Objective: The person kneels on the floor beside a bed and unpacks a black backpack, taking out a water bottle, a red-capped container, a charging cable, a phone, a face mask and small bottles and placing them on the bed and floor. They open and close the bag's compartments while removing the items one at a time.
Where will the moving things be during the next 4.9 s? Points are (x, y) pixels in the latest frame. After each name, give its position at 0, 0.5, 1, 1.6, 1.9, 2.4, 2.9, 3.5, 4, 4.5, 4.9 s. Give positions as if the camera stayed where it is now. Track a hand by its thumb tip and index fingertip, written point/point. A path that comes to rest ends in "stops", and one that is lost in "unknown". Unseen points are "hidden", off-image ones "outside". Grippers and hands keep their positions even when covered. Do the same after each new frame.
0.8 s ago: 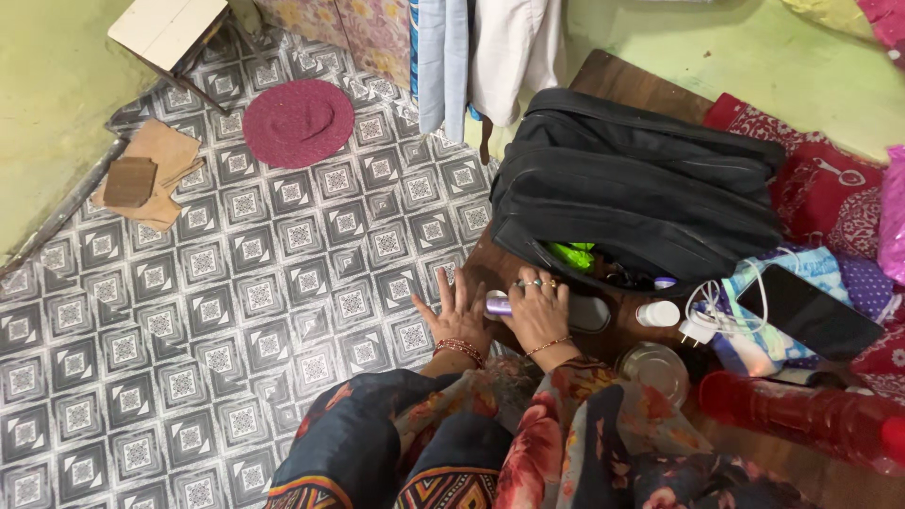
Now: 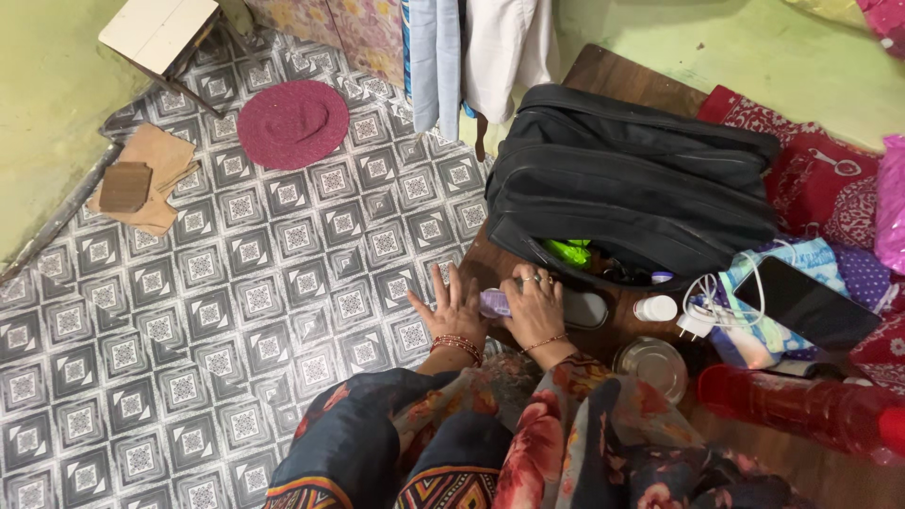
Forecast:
small bottle with dark purple cap: (662, 277) (662, 277) hidden hidden hidden hidden hidden hidden hidden (639, 257) (648, 271)
left hand: (487, 312)/(474, 273) (491, 315)/(471, 274) (544, 312)/(525, 257) (588, 314)/(596, 261) (591, 316)/(597, 267) (584, 318)/(594, 276) (572, 315)/(595, 278) (565, 318)/(589, 283) (564, 322)/(585, 287) (579, 289)/(576, 283) (582, 277)/(575, 269)
right hand: (502, 318)/(503, 288) (505, 325)/(509, 284) (552, 309)/(573, 277) (650, 278)/(665, 270) (657, 273)/(670, 271) (644, 262)/(669, 259) (641, 268)/(669, 270) (666, 268)/(668, 269) (668, 266)/(668, 269) (623, 265)/(646, 246) (637, 281)/(659, 266)

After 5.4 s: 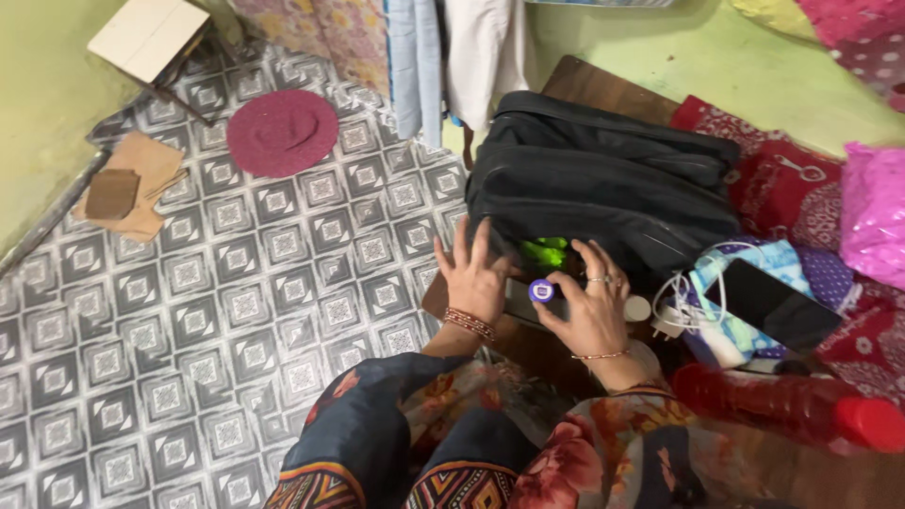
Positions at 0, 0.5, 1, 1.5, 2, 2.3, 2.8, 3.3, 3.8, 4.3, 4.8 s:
small bottle with dark purple cap: (542, 291) (490, 282) (478, 275) (476, 275) (475, 272) (471, 269) (472, 271) (474, 274) stops
left hand: (509, 270)/(513, 260) (470, 287)/(469, 267) (464, 281)/(466, 260) (464, 286)/(466, 281) (473, 275)/(467, 260) (474, 281)/(456, 245) (462, 278)/(462, 264) (467, 272)/(466, 266) (467, 278)/(468, 267) (482, 278)/(477, 264) (547, 291)/(570, 258)
right hand: (539, 302)/(551, 281) (486, 291)/(495, 272) (467, 271)/(486, 262) (470, 274)/(486, 270) (475, 268)/(483, 261) (480, 279)/(484, 262) (471, 267)/(477, 263) (468, 262)/(475, 266) (471, 265)/(479, 262) (497, 267)/(497, 257) (606, 267)/(612, 266)

